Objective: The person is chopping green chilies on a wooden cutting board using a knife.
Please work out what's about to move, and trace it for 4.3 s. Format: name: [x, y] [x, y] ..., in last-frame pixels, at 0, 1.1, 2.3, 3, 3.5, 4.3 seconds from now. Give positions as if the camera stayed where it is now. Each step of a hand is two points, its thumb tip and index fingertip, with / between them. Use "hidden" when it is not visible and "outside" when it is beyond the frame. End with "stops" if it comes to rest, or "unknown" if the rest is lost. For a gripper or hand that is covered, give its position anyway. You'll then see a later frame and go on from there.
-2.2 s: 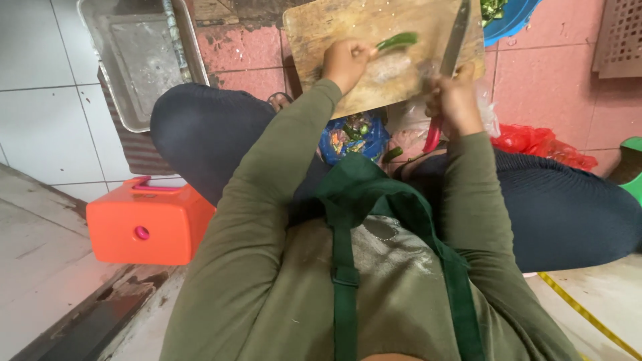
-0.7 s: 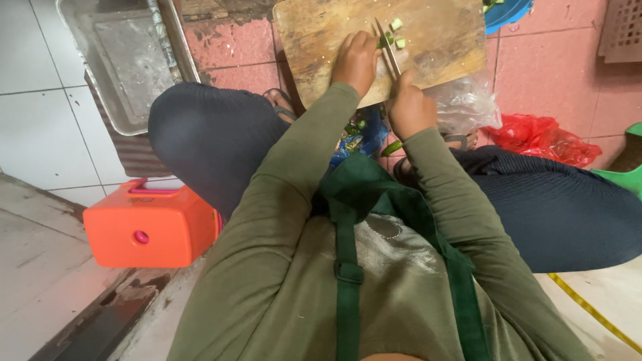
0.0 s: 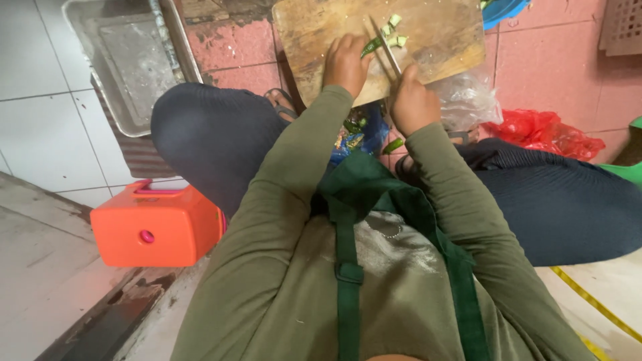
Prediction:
red-handled kitchen knife: [390, 56] [375, 62] [381, 72] [396, 67] outside [423, 35]
green chili: [375, 44] [384, 37] [385, 37] [388, 40] outside hidden
left hand: [367, 57]/[364, 41] [363, 58]/[361, 53] [352, 55]/[354, 47] [348, 40]/[349, 22] outside outside
right hand: [395, 85]/[411, 81] [384, 85]/[392, 84] [389, 97]/[399, 93] [396, 97]/[407, 95] [468, 30]/[475, 14] [436, 129]/[433, 115]

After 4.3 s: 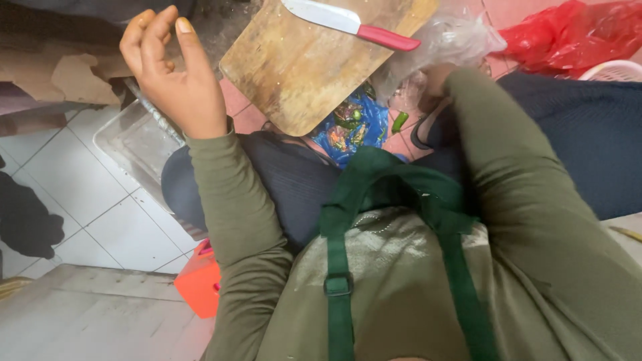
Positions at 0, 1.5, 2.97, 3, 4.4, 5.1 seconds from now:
red-handled kitchen knife: [346, 23] [346, 23] [351, 11] [352, 12] [317, 30] [330, 23]
green chili: hidden hidden [311, 33] [311, 34] [322, 47] [339, 54]
left hand: [186, 25]/[177, 9] [330, 62]/[338, 32] [313, 45]/[307, 29] [313, 46]/[306, 30] [325, 58]/[313, 48] [341, 68]/[329, 55]
right hand: [434, 86]/[428, 71] [417, 87]/[416, 88] [373, 39]/[362, 17] [370, 41]/[360, 19] [333, 68]/[321, 33] [344, 49]/[338, 52]

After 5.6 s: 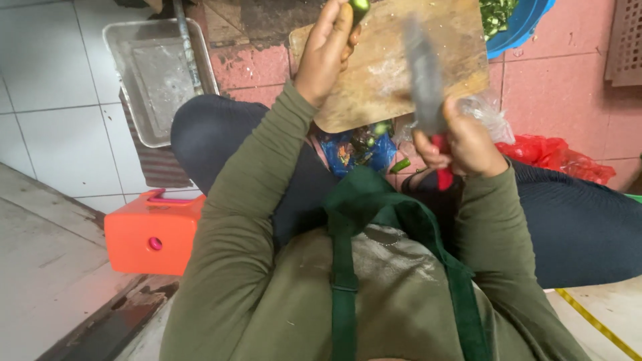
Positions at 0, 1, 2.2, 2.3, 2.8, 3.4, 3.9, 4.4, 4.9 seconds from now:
red-handled kitchen knife: [429, 100] [417, 92] [420, 97] [422, 93] [416, 92] [411, 89] [399, 84] [407, 81] [399, 81]
green chili: [356, 10] [391, 82] [422, 78] [420, 73] [425, 81] [426, 85] [415, 56] [378, 65] [386, 62]
left hand: [350, 17]/outside [396, 85]/[390, 81] [403, 76]/[408, 67] [401, 76]/[406, 63] [401, 78]/[402, 63] [404, 83]/[401, 75] [386, 66]/[387, 65] [369, 75]/[362, 58] [380, 69]/[380, 63]
right hand: [451, 95]/[428, 128] [431, 101]/[400, 75] [436, 97]/[413, 68] [441, 91]/[419, 63] [430, 101]/[407, 112] [422, 102]/[402, 127] [415, 84]/[399, 67] [408, 104]/[415, 95] [402, 107]/[413, 99]

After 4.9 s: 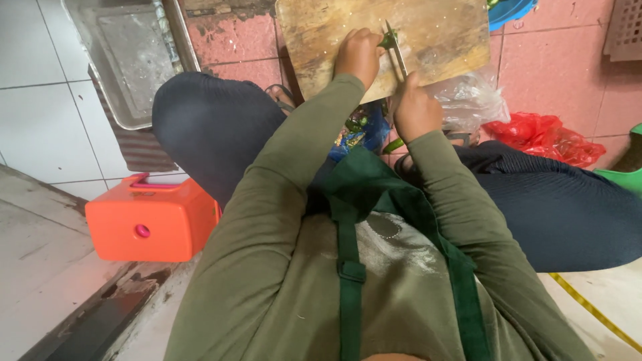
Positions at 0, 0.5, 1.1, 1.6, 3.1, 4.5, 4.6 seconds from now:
red-handled kitchen knife: [400, 63] [399, 61] [391, 55] [401, 58] [386, 65] [398, 61] [416, 47]
green chili: [386, 40] [389, 39] [389, 48] [388, 46] [395, 46] [411, 40] [421, 32]
left hand: [380, 49]/[380, 41] [380, 46]/[377, 40] [378, 53]/[378, 50] [371, 58]/[376, 42] [374, 56]/[371, 53] outside outside
right hand: [402, 92]/[415, 83] [402, 90]/[417, 72] [395, 79]/[404, 72] [399, 91]/[413, 85] [395, 92]/[405, 76] [414, 84]/[423, 72] [430, 69]/[440, 58]

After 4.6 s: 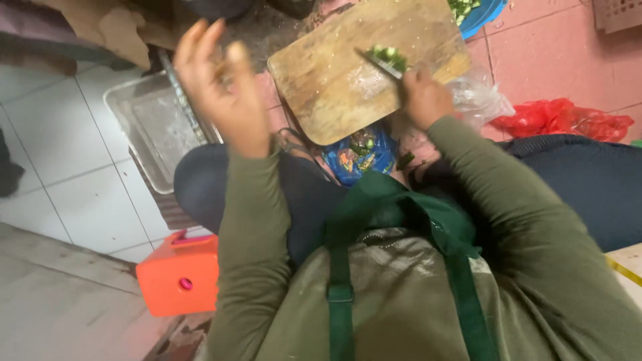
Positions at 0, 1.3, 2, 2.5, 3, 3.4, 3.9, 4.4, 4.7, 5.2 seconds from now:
red-handled kitchen knife: [390, 70] [382, 73] [382, 73] [382, 73] [378, 69] [411, 49] [378, 82] [371, 79] [381, 73] [399, 101]
green chili: hidden hidden hidden [380, 98] [357, 92] [346, 86] [355, 91] [360, 95] [371, 91] [349, 85]
left hand: [237, 48]/[220, 23] [263, 42]/[263, 29] [320, 65]/[325, 51] [381, 109]/[382, 87] [365, 99]/[364, 77] [356, 93]/[351, 73] [362, 96]/[356, 80] [365, 99]/[359, 85] [374, 116]/[372, 99] [337, 88]/[349, 74]
right hand: [405, 88]/[413, 76] [414, 113]/[431, 112] [434, 140]/[438, 139] [399, 106]/[394, 84] [390, 90]/[394, 67] [395, 83]/[398, 67] [383, 112]/[367, 74] [373, 112]/[365, 79] [383, 97]/[368, 92] [407, 112]/[373, 81]

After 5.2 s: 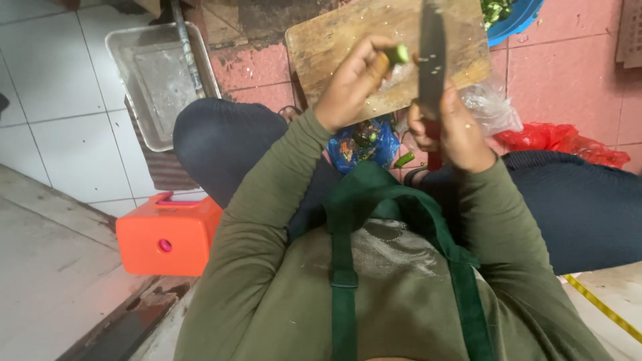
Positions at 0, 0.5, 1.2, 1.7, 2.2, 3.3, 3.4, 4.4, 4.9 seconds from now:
red-handled kitchen knife: [431, 85] [420, 91] [423, 94] [419, 89] [423, 85] [405, 64] [405, 64] [419, 58] [415, 62]
green chili: [393, 55] [396, 80] [411, 75] [427, 71] [440, 53] [388, 42] stops
left hand: [380, 55]/[395, 43] [403, 85]/[395, 84] [402, 86]/[405, 69] [396, 79]/[398, 69] [399, 80]/[394, 70] [379, 54]/[378, 41] [378, 54]/[379, 42] [383, 58]/[386, 43] [388, 56]/[386, 36]
right hand: [454, 87]/[418, 55] [435, 94]/[408, 64] [436, 94]/[416, 66] [436, 90]/[412, 78] [437, 86]/[412, 62] [410, 93]/[416, 83] [411, 94]/[418, 82] [425, 91]/[430, 83] [417, 89]/[426, 86]

